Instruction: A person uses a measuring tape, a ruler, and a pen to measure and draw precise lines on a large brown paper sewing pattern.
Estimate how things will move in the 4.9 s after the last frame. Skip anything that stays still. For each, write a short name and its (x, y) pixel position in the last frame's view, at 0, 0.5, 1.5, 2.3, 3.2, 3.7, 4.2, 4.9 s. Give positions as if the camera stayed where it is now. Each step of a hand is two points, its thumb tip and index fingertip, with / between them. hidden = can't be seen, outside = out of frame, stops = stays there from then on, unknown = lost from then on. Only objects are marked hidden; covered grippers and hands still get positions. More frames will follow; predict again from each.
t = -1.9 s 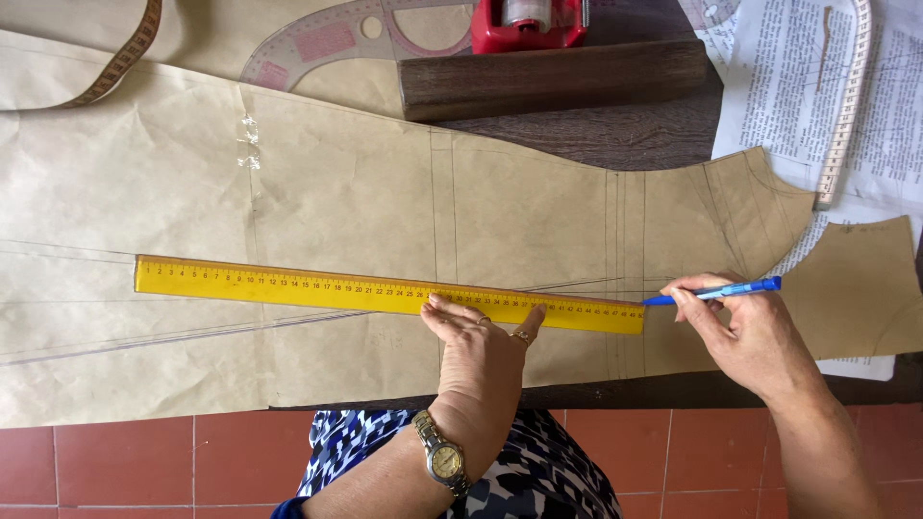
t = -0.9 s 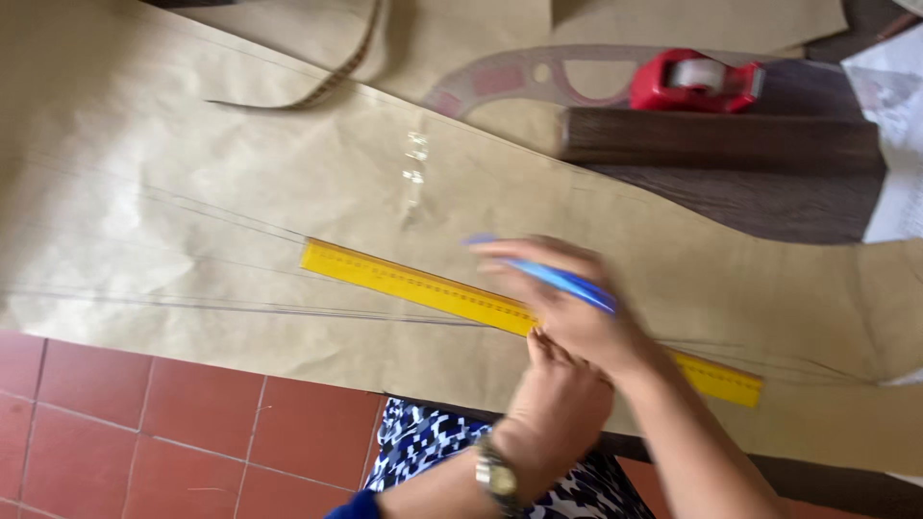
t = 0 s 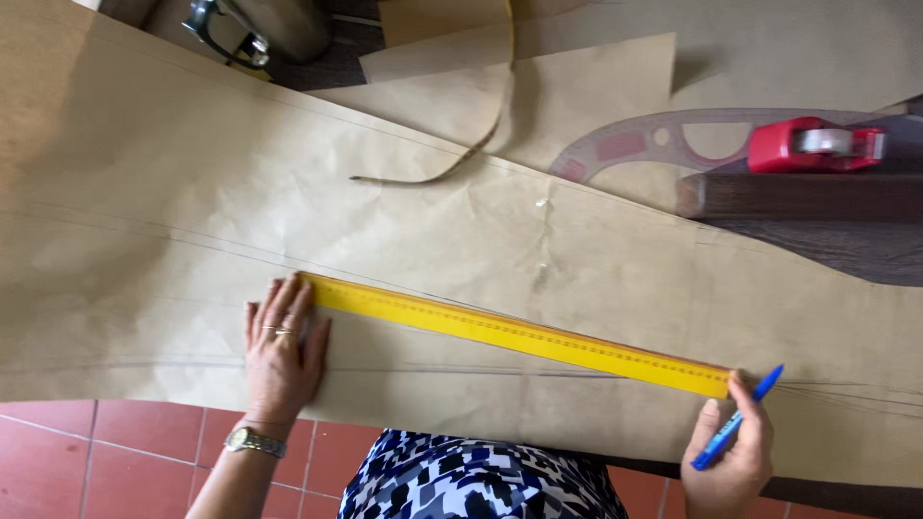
yellow ruler: (516, 334) (463, 323) (423, 302) (448, 312) (452, 314) (447, 312) (471, 321) (469, 320)
blue pen: (738, 417) (674, 409) (663, 400) (656, 401) (656, 402) (657, 401) (687, 393) (687, 389)
left hand: (325, 323)/(309, 285) (272, 303)/(262, 266) (274, 298)/(251, 259) stops
right hand: (718, 402)/(738, 382) (663, 391)/(672, 379) (652, 387)/(655, 371) (648, 384)/(649, 373) (648, 381)/(648, 371) (650, 383)/(647, 372) (670, 390)/(669, 378) (672, 382)/(667, 377)

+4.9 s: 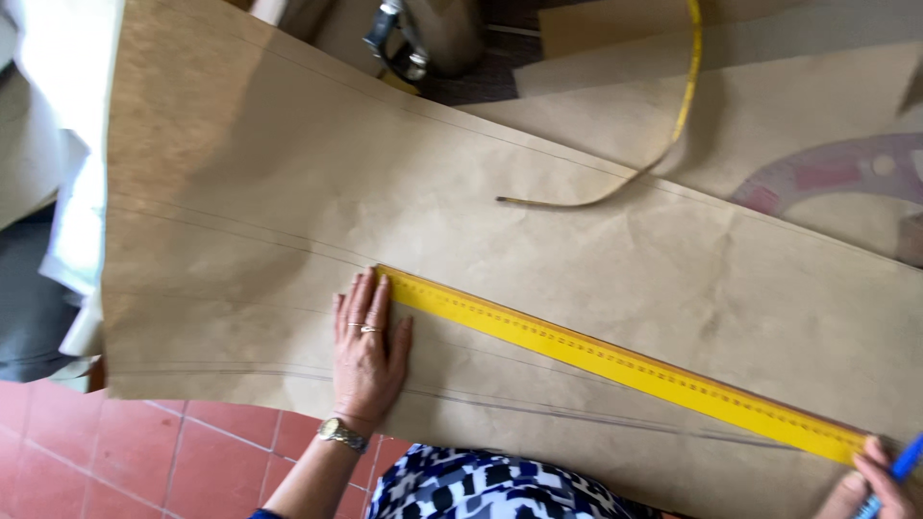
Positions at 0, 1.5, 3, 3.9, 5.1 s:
yellow ruler: (616, 363) (569, 340) (590, 350) (598, 350) (562, 352)
blue pen: (894, 476) (886, 495) (884, 494) (881, 493) (398, 261)
left hand: (405, 320)/(385, 280) (403, 318)/(383, 278) (403, 320)/(385, 279) (444, 315)/(385, 272) (487, 331)/(386, 282)
right hand: (869, 462)/(862, 456) (873, 471)/(867, 452) (872, 472)/(865, 454) (870, 466)/(867, 454) (377, 267)/(370, 263)

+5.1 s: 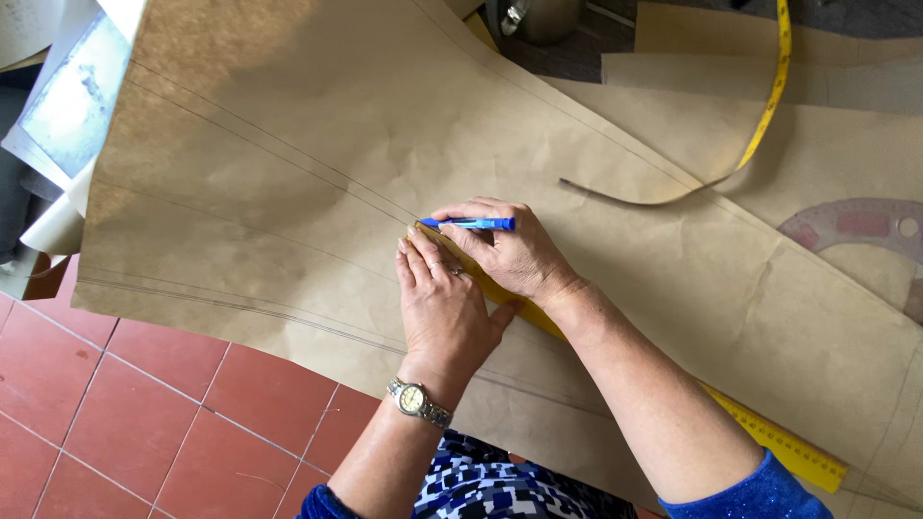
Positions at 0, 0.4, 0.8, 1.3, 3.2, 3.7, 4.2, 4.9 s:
yellow ruler: (606, 350) (611, 351) (596, 346) (573, 339) (574, 378) (770, 489) (574, 381) (532, 335)
blue pen: (469, 223) (659, 330) outside outside hidden hidden outside (754, 503)
large brown paper sewing pattern: (736, 375) (736, 375) (736, 375) (736, 375) hidden hidden (852, 469) (852, 469)
left hand: (526, 316)/(432, 245) (516, 317)/(431, 256) (514, 306)/(420, 236) (538, 351)/(531, 294) (552, 356)/(527, 339) (744, 463)/(703, 438) (544, 355)/(511, 338) (337, 248)/(304, 211)
right hand: (446, 225)/(436, 219) (620, 325)/(604, 320) (901, 491)/(886, 488) outside unknown

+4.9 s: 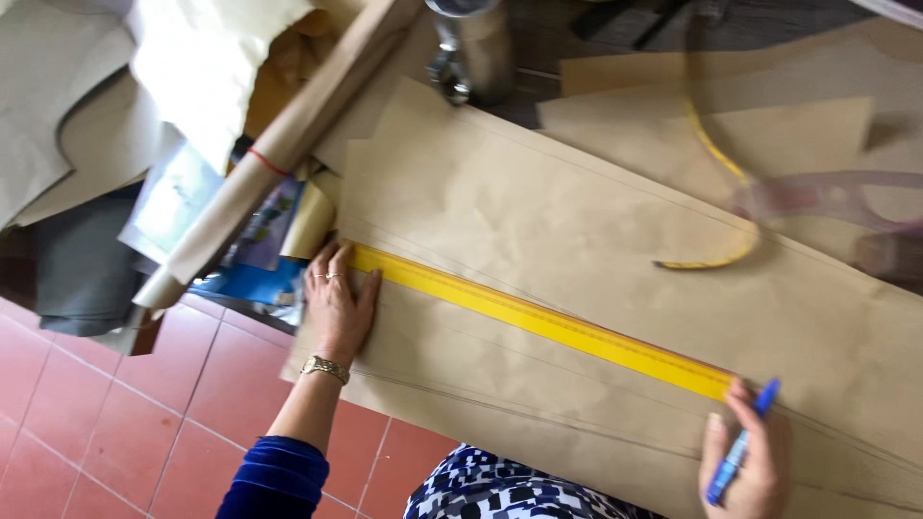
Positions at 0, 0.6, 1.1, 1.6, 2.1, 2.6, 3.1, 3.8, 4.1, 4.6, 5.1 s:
yellow ruler: (531, 319) (515, 312) (518, 310) (522, 307) (514, 303) (512, 302) (499, 295) (495, 294) (497, 295) (499, 297) (515, 303)
left hand: (375, 272)/(349, 248) (365, 266)/(349, 243) (378, 265)/(347, 234) (378, 256)/(355, 228) stops
right hand: (719, 417)/(729, 395) (717, 416)/(718, 397) (720, 416)/(721, 405) (718, 400)/(708, 405) (720, 420)/(713, 411) stops

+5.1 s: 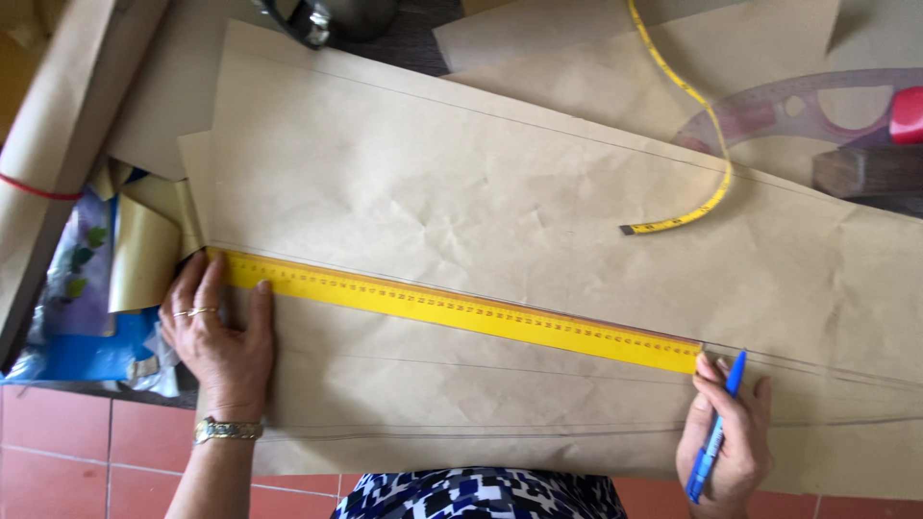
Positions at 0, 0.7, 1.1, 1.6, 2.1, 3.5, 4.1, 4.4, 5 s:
yellow ruler: (456, 310) (456, 309) (428, 311) (390, 297) (380, 302) (345, 359) (333, 353) (343, 357) (354, 395)
blue pen: (717, 425) (717, 422) (670, 362) (223, 213) (213, 218) (239, 227) (240, 226) (262, 233) (273, 261)
left hand: (261, 284)/(219, 260) (265, 283)/(220, 256) (265, 286)/(221, 261) (336, 284)/(236, 257) (335, 285)/(227, 260) (268, 337)/(253, 331) (265, 334)/(252, 328) (278, 337)/(267, 331) (285, 369)/(272, 362)
right hand: (700, 375)/(696, 379) (706, 388)/(697, 379) (651, 357)/(646, 323) (181, 233)/(182, 230) (173, 237)/(175, 236) (204, 249)/(204, 246) (209, 249)/(208, 246) (232, 253)/(231, 250) (240, 280)/(240, 278)

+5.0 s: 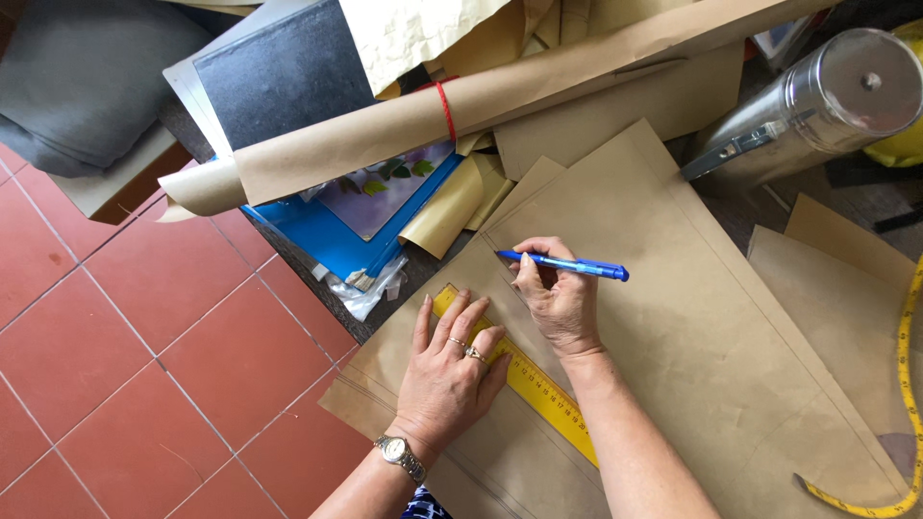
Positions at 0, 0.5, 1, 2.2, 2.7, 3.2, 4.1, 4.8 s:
yellow ruler: (567, 420) (621, 428) (625, 458) outside outside outside outside outside
blue pen: (562, 264) (623, 254) outside outside outside outside outside outside
large brown paper sewing pattern: (736, 425) (736, 425) (736, 425) outside (680, 473) outside stops
left hand: (507, 352)/(498, 337) (537, 345)/(533, 326) (550, 415)/(562, 385) (777, 404)/(798, 392) (723, 275)/(718, 259) outside outside outside
right hand: (524, 257)/(518, 253) (579, 242)/(569, 238) outside outside outside outside outside outside

